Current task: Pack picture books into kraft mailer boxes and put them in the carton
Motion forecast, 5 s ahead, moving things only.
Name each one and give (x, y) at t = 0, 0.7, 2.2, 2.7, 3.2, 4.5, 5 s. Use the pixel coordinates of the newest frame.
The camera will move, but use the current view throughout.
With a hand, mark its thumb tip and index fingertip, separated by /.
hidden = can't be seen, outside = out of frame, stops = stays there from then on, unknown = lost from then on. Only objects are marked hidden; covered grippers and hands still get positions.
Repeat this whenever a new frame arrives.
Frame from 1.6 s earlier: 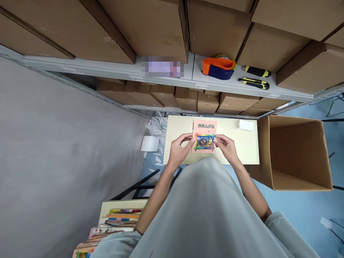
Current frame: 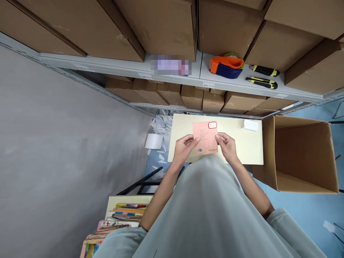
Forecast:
pink picture book: (205, 138) (206, 133) (181, 127) (179, 123) stops
white foam wrapping sheet: hidden hidden hidden hidden hidden (160, 142) (167, 141)
left hand: (199, 137)/(199, 137) (210, 145)/(211, 142) (174, 132)/(176, 128) (175, 128)/(174, 124) (163, 154)/(163, 153) (167, 146)/(167, 148) (172, 144)/(172, 146)
right hand: (216, 136)/(212, 136) (212, 135)/(208, 136) (184, 129)/(185, 126) (184, 129)/(186, 126) (194, 138)/(196, 136) (171, 138)/(171, 138) (174, 138)/(175, 135)

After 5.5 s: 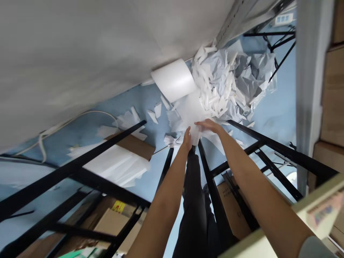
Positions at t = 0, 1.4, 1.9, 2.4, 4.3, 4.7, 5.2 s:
white foam wrapping sheet: (192, 117) outside outside outside (278, 236) outside (266, 238)
left hand: (193, 125)/(196, 129) outside unknown
right hand: (193, 124)/(198, 128) outside/(314, 200) unknown

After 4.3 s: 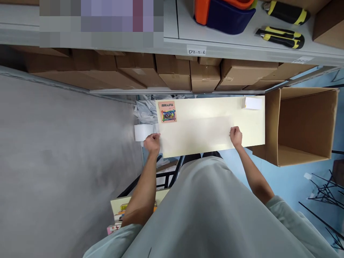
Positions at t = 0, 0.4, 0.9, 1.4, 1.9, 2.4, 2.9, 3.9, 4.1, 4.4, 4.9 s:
pink picture book: (168, 112) (168, 112) (168, 112) (168, 112) (168, 112) (167, 112) (192, 114) (247, 127) stops
white foam wrapping sheet: (195, 134) (208, 134) (220, 136) (208, 135) (210, 137) (212, 135) stops
left hand: (159, 135)/(159, 136) (170, 137)/(168, 137) (195, 132)/(193, 130) (189, 140)/(175, 131) (184, 140)/(183, 134) (161, 117)/(161, 115) (187, 117)/(185, 118) (243, 129)/(242, 131) (244, 129)/(241, 132) (243, 129)/(242, 130) (246, 132)/(247, 128)
right hand: (232, 128)/(231, 130) (251, 127)/(249, 129) (260, 126)/(259, 128) (235, 135)/(240, 126) (190, 136)/(188, 131) (174, 120)/(172, 118) (197, 117)/(197, 113) (253, 128)/(251, 128) (257, 127)/(255, 128) stops

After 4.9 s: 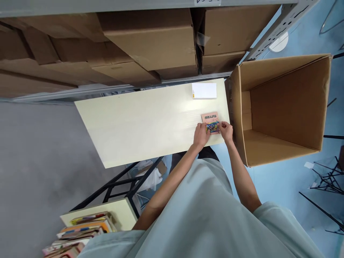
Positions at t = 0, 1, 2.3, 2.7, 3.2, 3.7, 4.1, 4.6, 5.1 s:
pink picture book: (211, 123) (195, 126) (190, 127) (180, 130) (178, 130) (182, 131) (193, 129) (178, 131) (174, 132)
white foam wrapping sheet: (164, 136) (178, 132) (179, 131) (177, 130) (179, 130) (183, 131) (192, 129) (179, 131) (176, 132)
right hand: (217, 123)/(219, 125) (200, 130)/(202, 127) (194, 131)/(195, 130) (179, 135)/(179, 132) (186, 131)/(187, 130) (188, 132)/(191, 131) (198, 129)/(201, 129) (180, 138)/(180, 135) (179, 131)/(183, 130)

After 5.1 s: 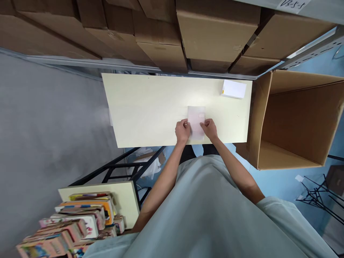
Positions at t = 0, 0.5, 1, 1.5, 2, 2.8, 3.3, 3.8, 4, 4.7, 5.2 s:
pink picture book: (196, 123) (205, 127) (204, 125) (194, 123) (197, 126) (201, 125) stops
white foam wrapping sheet: (196, 123) (207, 127) (206, 126) (193, 123) (195, 126) (200, 127) (201, 127) (201, 127) (201, 127) (199, 120) (198, 120)
black and yellow utility knife: hidden hidden hidden hidden hidden outside outside outside (224, 69) (197, 119) (194, 117)
left hand: (188, 123)/(188, 120) (196, 127)/(197, 123) (203, 125)/(203, 122) (183, 125)/(186, 122) (186, 125)/(188, 123) (189, 117)/(194, 113) outside (178, 14)/(189, 4) (173, 88)/(179, 84) (185, 109)/(185, 111) (185, 109)/(185, 110)
right hand: (201, 123)/(204, 123) (210, 125)/(213, 125) (209, 126)/(209, 124) (200, 126)/(200, 123) (201, 126)/(202, 126) (211, 114)/(210, 112) outside outside (224, 74)/(225, 56) (195, 122)/(197, 115) (194, 122)/(193, 115)

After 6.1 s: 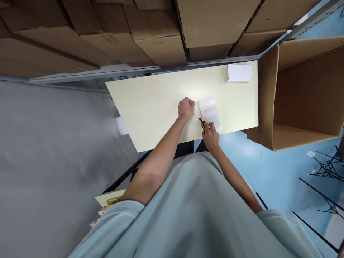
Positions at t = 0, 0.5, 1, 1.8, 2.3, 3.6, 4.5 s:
pink picture book: (210, 115) (210, 115) (210, 115) (210, 115) (210, 115) (211, 115) (231, 115)
white foam wrapping sheet: (210, 115) (212, 117) (214, 115) (214, 117) (214, 117) (214, 114) (237, 117)
black and yellow utility knife: (203, 125) (203, 124) (202, 122) (206, 145) (231, 93) outside outside
left hand: (193, 103)/(193, 104) (199, 109)/(204, 103) (198, 112)/(201, 109) (199, 112)/(201, 109) (231, 82)/(234, 81) (209, 122)/(206, 117) (226, 116)/(221, 116)
right hand: (207, 130)/(204, 125) (208, 130)/(205, 124) (207, 127)/(205, 121) (211, 150)/(208, 145) (242, 100)/(237, 87) (221, 116)/(220, 114) (236, 115)/(232, 111)

